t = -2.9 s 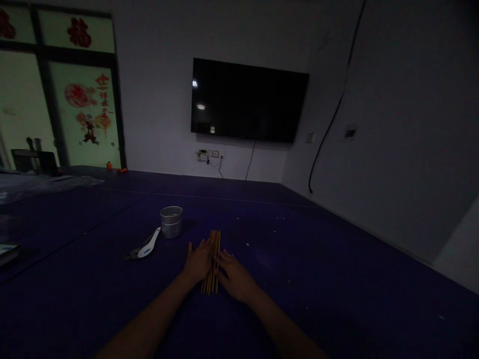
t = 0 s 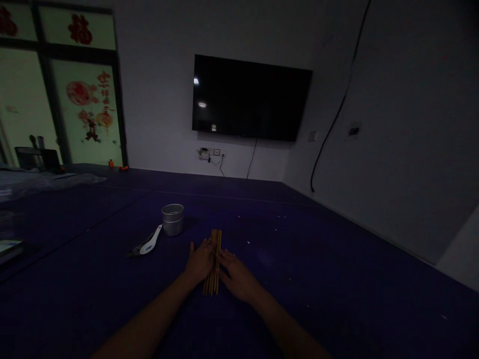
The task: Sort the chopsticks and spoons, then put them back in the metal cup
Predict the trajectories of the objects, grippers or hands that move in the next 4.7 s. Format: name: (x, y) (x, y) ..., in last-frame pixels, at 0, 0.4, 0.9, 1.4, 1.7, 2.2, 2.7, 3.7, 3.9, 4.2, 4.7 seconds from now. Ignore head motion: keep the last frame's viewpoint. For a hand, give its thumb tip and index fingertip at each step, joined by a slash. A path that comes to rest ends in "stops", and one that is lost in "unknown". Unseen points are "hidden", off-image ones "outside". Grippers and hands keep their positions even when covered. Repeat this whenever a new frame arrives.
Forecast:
right hand: (217, 272)/(212, 255) (217, 272)/(211, 254) (217, 272)/(213, 255) (217, 272)/(211, 255) (217, 272)/(212, 255) (217, 272)/(212, 256) (217, 272)/(212, 255) (217, 270)/(212, 255) (216, 270)/(209, 258) (206, 291)/(206, 271) (204, 306)/(203, 273)

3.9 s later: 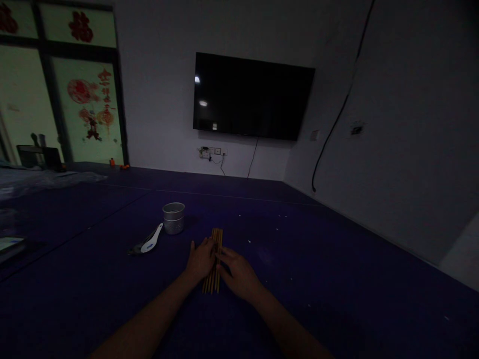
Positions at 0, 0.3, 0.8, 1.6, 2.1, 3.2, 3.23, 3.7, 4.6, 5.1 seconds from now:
right hand: (217, 268)/(209, 257) (207, 289)/(207, 270) (204, 304)/(204, 272) (207, 298)/(208, 280) (207, 293)/(210, 289) (208, 286)/(207, 286) (208, 286)/(207, 286) (208, 288)/(208, 289) (199, 294)/(203, 292) (211, 275)/(211, 277)

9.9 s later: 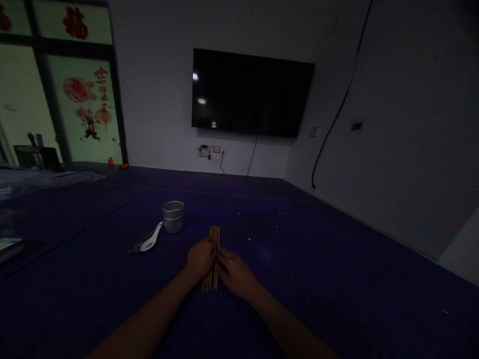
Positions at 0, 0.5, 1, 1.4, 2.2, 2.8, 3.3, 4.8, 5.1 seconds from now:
right hand: (216, 268)/(209, 257) (216, 267)/(212, 251) (215, 269)/(210, 253) (215, 270)/(209, 253) (216, 270)/(210, 254) (217, 266)/(213, 257) (220, 267)/(220, 266) (230, 266)/(220, 259) (225, 261)/(214, 258)

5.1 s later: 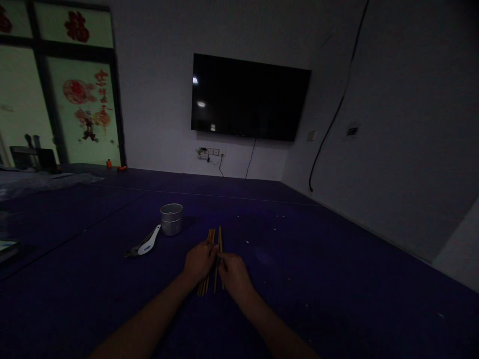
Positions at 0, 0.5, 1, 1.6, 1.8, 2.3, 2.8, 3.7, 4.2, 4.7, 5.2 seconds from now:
right hand: (223, 264)/(212, 261) (218, 264)/(210, 259) (219, 266)/(213, 261) (215, 272)/(210, 254) stops

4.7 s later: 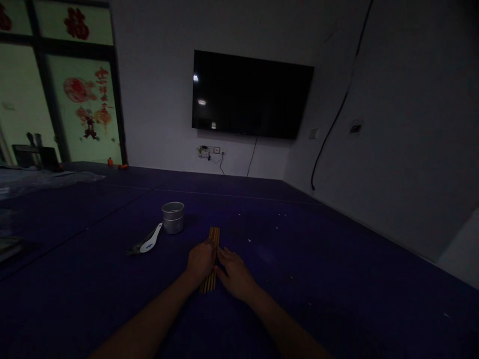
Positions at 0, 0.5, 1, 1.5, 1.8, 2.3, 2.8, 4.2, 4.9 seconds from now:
white soup spoon: (151, 240) (151, 240) (151, 240) (151, 240) (151, 240) (151, 240) (156, 232) (148, 218) (208, 244)
left hand: (214, 248)/(214, 249) (213, 249)/(215, 248) (213, 250)/(215, 249) (212, 250)/(214, 247) (212, 250)/(214, 248) (207, 237)/(208, 241) (160, 230)/(156, 231) (148, 219)/(147, 217) (209, 236)/(207, 240)
right hand: (216, 270)/(212, 251) (215, 270)/(214, 252) (215, 269)/(213, 251) (215, 269)/(213, 251) (215, 269)/(212, 252) (222, 254)/(218, 251) (235, 242)/(238, 260) (231, 248)/(236, 265) (219, 263)/(213, 245)

